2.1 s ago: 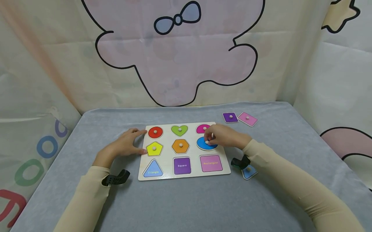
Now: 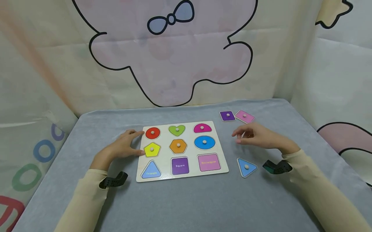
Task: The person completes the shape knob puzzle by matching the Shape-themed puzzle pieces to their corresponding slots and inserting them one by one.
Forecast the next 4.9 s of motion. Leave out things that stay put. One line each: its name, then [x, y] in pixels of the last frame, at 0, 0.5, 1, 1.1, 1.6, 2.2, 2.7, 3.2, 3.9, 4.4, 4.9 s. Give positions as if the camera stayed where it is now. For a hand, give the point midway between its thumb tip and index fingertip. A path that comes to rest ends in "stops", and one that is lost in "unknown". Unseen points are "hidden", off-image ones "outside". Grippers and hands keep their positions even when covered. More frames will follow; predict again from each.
light blue triangle puzzle piece: [246, 168] [246, 168] [245, 168] [243, 166] [239, 157] [237, 148] [226, 143] [207, 141] [186, 148] [178, 151] [167, 159]
right hand: [238, 142] [247, 167] [249, 169] [247, 167] [243, 160] [241, 150] [230, 144] [211, 143] [190, 150] [180, 153] [169, 161]

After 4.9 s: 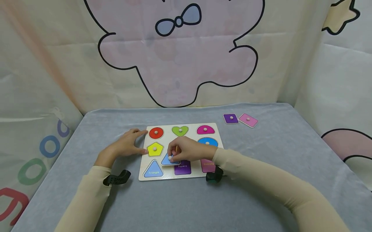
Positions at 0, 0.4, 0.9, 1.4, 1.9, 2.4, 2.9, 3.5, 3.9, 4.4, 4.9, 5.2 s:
light blue triangle puzzle piece: [170, 159] [157, 167] [153, 169] stops
right hand: [171, 161] [159, 168] [155, 170] [153, 172] [154, 171] [168, 158] [181, 149] [195, 133] [205, 124] [220, 114] [232, 113] [232, 116]

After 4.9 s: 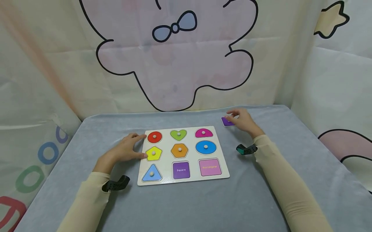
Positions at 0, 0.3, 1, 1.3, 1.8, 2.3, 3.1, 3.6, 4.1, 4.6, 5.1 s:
purple square puzzle piece: [228, 121] [228, 121] [228, 122] [228, 122] [220, 121] [211, 123] [201, 131] [190, 144] [183, 161] [182, 168] [181, 169]
right hand: [229, 115] [230, 118] [232, 122] [231, 122] [224, 121] [215, 124] [205, 132] [193, 146] [187, 162] [185, 170] [184, 170]

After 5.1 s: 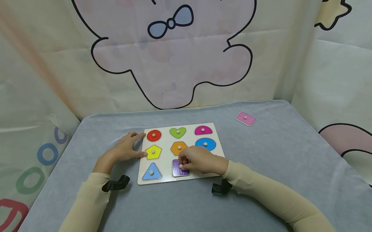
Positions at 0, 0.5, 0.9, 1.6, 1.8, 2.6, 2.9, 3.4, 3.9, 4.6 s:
right hand: [183, 169] [183, 169] [183, 170] [195, 139] [204, 128] [228, 114] [232, 113] [240, 111] [247, 116] [248, 119]

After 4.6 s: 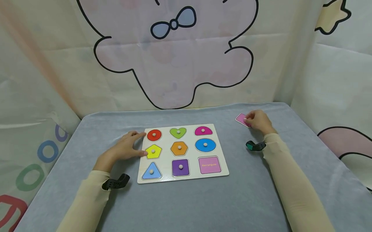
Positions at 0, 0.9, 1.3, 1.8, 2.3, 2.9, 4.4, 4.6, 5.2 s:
pink rectangle puzzle piece: [244, 120] [238, 119] [236, 121] [233, 125] [228, 129] [224, 134] [212, 159] [210, 161] [209, 164]
right hand: [249, 120] [242, 118] [239, 120] [237, 124] [231, 129] [226, 136] [215, 160] [213, 162] [212, 166]

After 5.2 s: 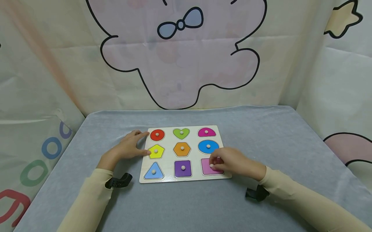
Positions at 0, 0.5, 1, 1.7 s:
right hand: [215, 168] [214, 169] [209, 159] [199, 140]

